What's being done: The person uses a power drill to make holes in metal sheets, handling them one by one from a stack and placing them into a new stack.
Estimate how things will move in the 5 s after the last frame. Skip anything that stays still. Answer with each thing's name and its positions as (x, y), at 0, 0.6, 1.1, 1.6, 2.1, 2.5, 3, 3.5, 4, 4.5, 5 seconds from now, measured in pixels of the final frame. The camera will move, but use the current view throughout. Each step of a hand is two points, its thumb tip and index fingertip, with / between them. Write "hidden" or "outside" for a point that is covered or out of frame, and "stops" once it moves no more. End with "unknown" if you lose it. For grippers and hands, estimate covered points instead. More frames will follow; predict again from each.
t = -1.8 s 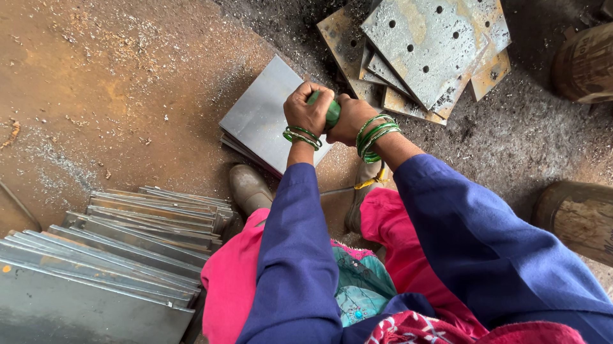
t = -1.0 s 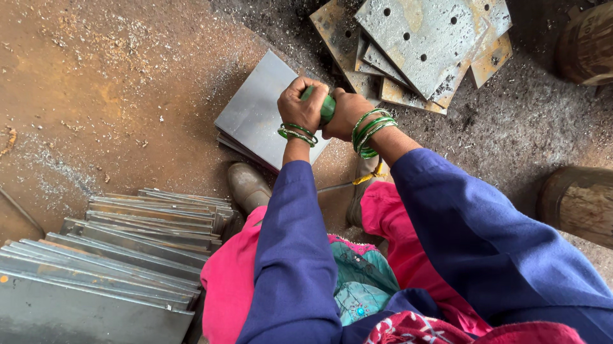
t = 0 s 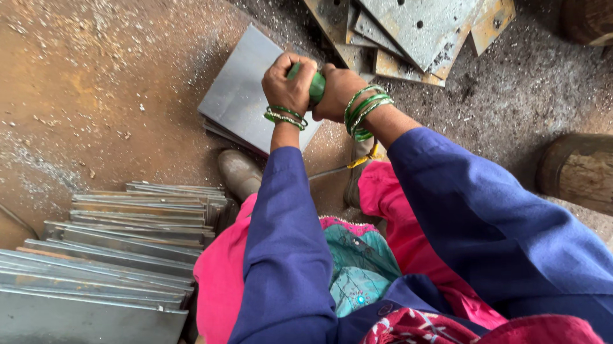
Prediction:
green power drill: (310, 84) (309, 88) (402, 128) (325, 136) (310, 137) (263, 103) (248, 97) (250, 94) (251, 93) (234, 105) (192, 138)
grey metal sheet: (255, 94) (255, 94) (255, 94) (255, 94) (255, 94) (255, 94) (275, 92) (279, 93) (280, 106) (286, 109) (290, 96)
left hand: (310, 61)/(307, 65) (309, 60)/(302, 65) (444, 112)/(430, 98) (375, 152)/(352, 140) (337, 162)/(332, 138) (290, 135)/(284, 116) (286, 133)/(277, 113) (285, 131)/(278, 110) (286, 129)/(276, 110) (275, 130)/(263, 119) (241, 132)/(241, 134)
right hand: (316, 117)/(327, 81) (313, 116)/(327, 78) (398, 160)/(403, 126) (339, 182)/(362, 118) (336, 217)/(329, 130) (373, 99)/(374, 96) (342, 108)/(337, 92) (338, 132)/(338, 101) (292, 168)/(286, 171) (289, 161)/(289, 169) (291, 124)/(303, 144)

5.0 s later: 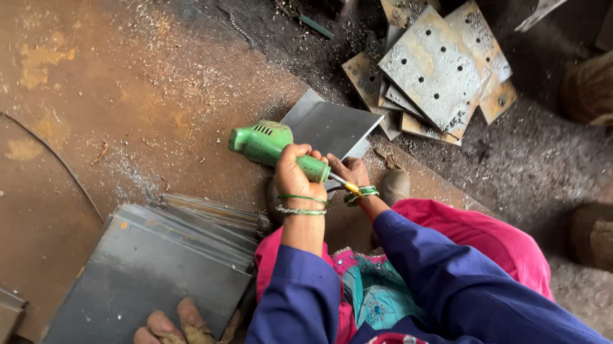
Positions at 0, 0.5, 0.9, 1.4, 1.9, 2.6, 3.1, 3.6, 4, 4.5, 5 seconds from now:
green power drill: (271, 146) (260, 149) (262, 143) (265, 138) (247, 116) (247, 111) (216, 122) (213, 111) (215, 114) (207, 111) (210, 107)
grey metal sheet: (330, 132) (334, 133) (333, 146) (358, 151) (544, 180) (484, 247) (444, 230) (430, 222) (441, 224) (440, 224) (447, 223)
left hand: (302, 144)/(301, 147) (297, 146)/(294, 151) (298, 146)/(294, 148) (302, 141)/(299, 143) (276, 121)/(272, 121) (244, 139)/(244, 130) (216, 129)/(215, 121) (205, 119)/(207, 114) (209, 121)/(210, 110) (202, 120)/(202, 112) (206, 113)/(208, 108)
right hand: (329, 154)/(337, 171) (355, 137)/(359, 147) (352, 159)/(374, 163) (387, 155)/(387, 155) (561, 200)/(554, 189) (490, 263)/(484, 258) (463, 251)/(461, 252) (443, 244)/(448, 246) (411, 236)/(427, 221) (409, 237)/(428, 224) (397, 248)/(402, 239)

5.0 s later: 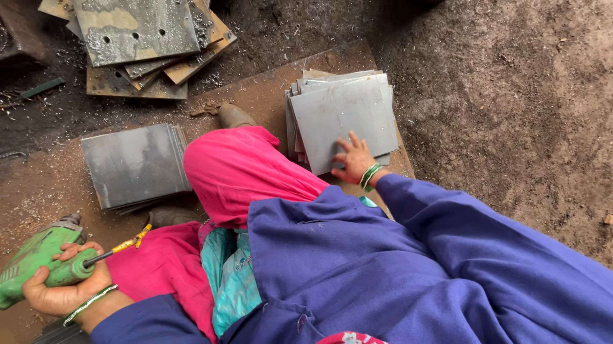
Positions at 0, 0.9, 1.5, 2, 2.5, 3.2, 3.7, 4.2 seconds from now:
green power drill: (44, 256) (98, 225) (136, 173) (215, 141) (243, 171) (241, 158) (238, 156) (234, 159)
grey metal sheet: (344, 121) (357, 114) (357, 114) (357, 114) hidden hidden hidden hidden
left hand: (37, 268)/(51, 254) (126, 236)/(127, 230) (176, 208)/(143, 200) (157, 175)/(147, 166) (228, 146)/(239, 144) (223, 133)/(230, 130) stops
right hand: (335, 174)/(336, 161) (114, 237)/(137, 249) (121, 208)/(143, 212) (219, 167)/(224, 173) (253, 194)/(249, 186) (247, 172)/(252, 168) (245, 172)/(249, 168) (236, 179)/(233, 168)

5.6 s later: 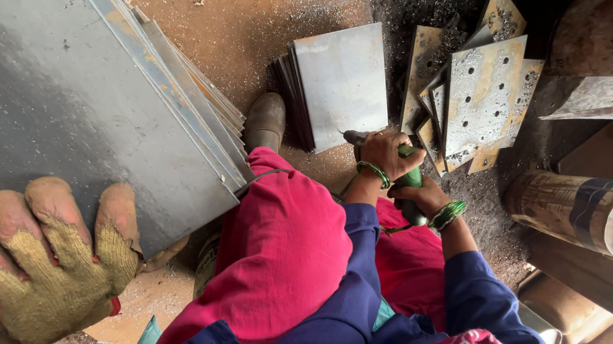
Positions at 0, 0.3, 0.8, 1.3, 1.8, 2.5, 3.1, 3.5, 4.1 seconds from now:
green power drill: (402, 168) (406, 168) (409, 162) stops
right hand: (394, 193)/(394, 189) (398, 190)/(396, 183) (405, 190)/(404, 184) (403, 190)/(402, 183) (403, 190)/(401, 182) (404, 181)/(402, 174) (405, 188)/(407, 183) stops

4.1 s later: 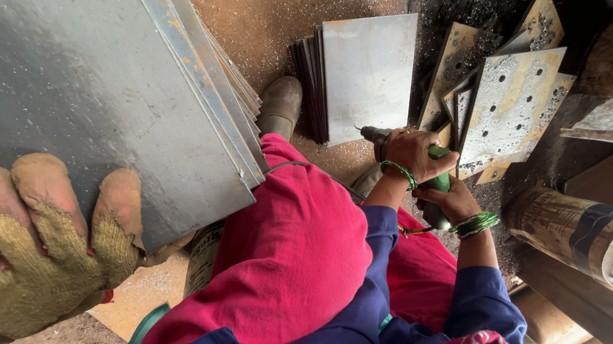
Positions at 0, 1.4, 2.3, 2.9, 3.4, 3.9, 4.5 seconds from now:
green power drill: (429, 166) (429, 166) (427, 166) (425, 164) (416, 165) (410, 161) (410, 160)
left hand: (457, 158)/(435, 150) (456, 158)/(434, 151) (454, 157)/(434, 151) (452, 156)/(431, 150) (447, 158)/(426, 152) (433, 156)/(420, 149) (431, 159)/(421, 149)
right hand: (419, 193)/(421, 186) (418, 193)/(419, 187) (418, 194)/(419, 189) (415, 193)/(416, 188) (405, 190)/(408, 182) (396, 184)/(401, 180) (396, 186)/(401, 185)

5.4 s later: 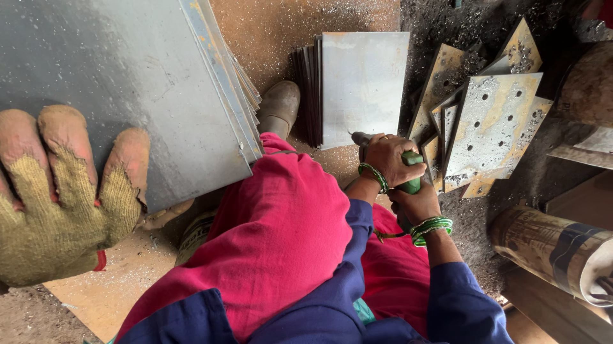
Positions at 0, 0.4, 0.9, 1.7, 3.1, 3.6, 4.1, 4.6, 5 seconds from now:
green power drill: (404, 169) (403, 170) (389, 167) (373, 161) stops
left hand: (423, 166)/(413, 158) (422, 167)/(410, 160) (405, 165)/(399, 158) (388, 152)/(383, 147) (373, 148)/(373, 143) stops
right hand: (392, 194)/(396, 193) (389, 194)/(394, 193) (377, 191)/(385, 187) (362, 179)/(367, 182) (372, 183)/(375, 181) stops

